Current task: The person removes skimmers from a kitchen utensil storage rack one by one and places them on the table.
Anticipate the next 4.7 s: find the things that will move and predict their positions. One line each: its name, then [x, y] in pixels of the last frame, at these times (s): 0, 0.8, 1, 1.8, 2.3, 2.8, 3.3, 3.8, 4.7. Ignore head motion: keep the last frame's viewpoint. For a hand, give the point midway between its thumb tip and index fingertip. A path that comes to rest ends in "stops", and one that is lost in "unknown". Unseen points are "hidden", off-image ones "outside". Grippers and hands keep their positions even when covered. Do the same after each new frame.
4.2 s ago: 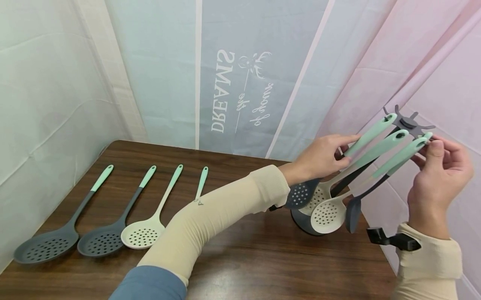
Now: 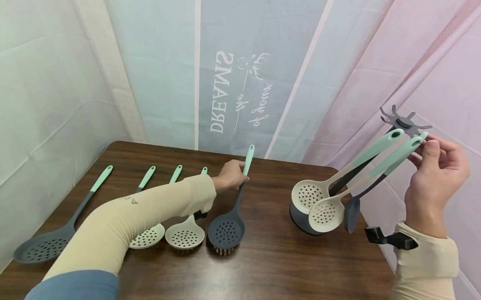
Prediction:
dark gray skimmer with mint handle: [238, 201] [232, 205] [231, 205] [230, 209] stops
left hand: [252, 171] [242, 179] [240, 178] [236, 194] stops

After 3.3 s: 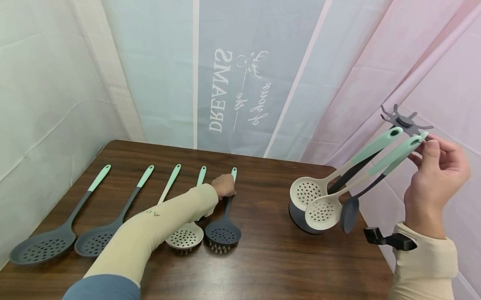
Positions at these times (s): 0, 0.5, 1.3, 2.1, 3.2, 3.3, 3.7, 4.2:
dark gray skimmer with mint handle: [228, 210] [227, 210] [227, 210] [226, 231] stops
left hand: [237, 195] [236, 195] [236, 194] [237, 185] [285, 135] [292, 134] [318, 130] [346, 132]

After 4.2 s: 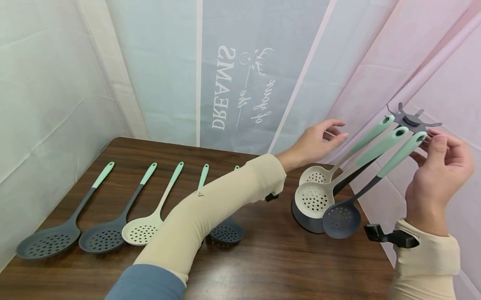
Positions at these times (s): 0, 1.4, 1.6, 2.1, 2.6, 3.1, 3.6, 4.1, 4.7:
white skimmer with mint handle: [344, 158] [345, 158] [345, 158] [345, 158] [346, 155] [347, 156] [346, 148] [331, 136] [316, 134]
left hand: [354, 130] [382, 135] [382, 134] [383, 133] [381, 130] [383, 131] [379, 122] [359, 105] [341, 93]

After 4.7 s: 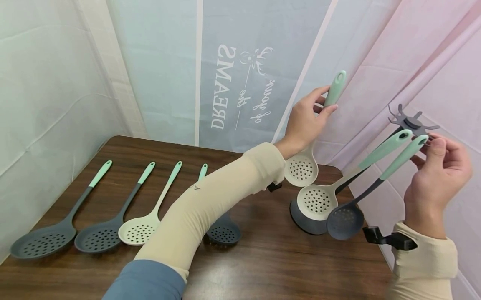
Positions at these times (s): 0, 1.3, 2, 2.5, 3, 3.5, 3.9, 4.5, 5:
white skimmer with mint handle: [316, 135] [281, 173] [279, 198] [274, 210] [271, 213] stops
left hand: [341, 95] [294, 128] [289, 157] [285, 171] [280, 178] [277, 178] [275, 175] stops

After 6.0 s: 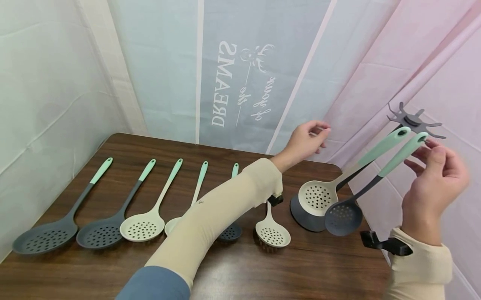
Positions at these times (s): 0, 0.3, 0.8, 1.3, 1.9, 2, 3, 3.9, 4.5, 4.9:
dark gray skimmer with mint handle: [375, 180] [375, 180] [375, 180] [375, 180] [375, 181] [375, 181] [378, 184] [396, 189] [399, 208] [386, 218]
left hand: [337, 129] [364, 113] [403, 108] [403, 116] [403, 120] [403, 120] [403, 123] stops
right hand: [439, 142] [431, 154] [409, 164] [392, 168] [381, 171] [380, 171] [380, 178] [397, 182] [407, 198] [391, 209]

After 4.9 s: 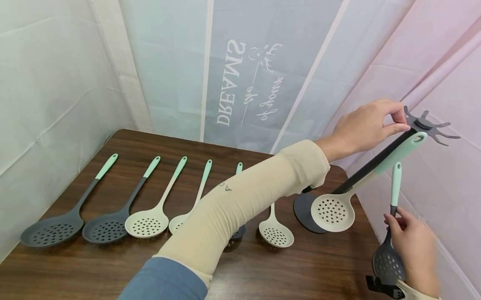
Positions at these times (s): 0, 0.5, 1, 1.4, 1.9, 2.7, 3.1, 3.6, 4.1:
dark gray skimmer with mint handle: [392, 223] [387, 230] [379, 233] [373, 235] [370, 237] stops
right hand: [397, 213] [390, 222] [381, 229] [375, 232] stops

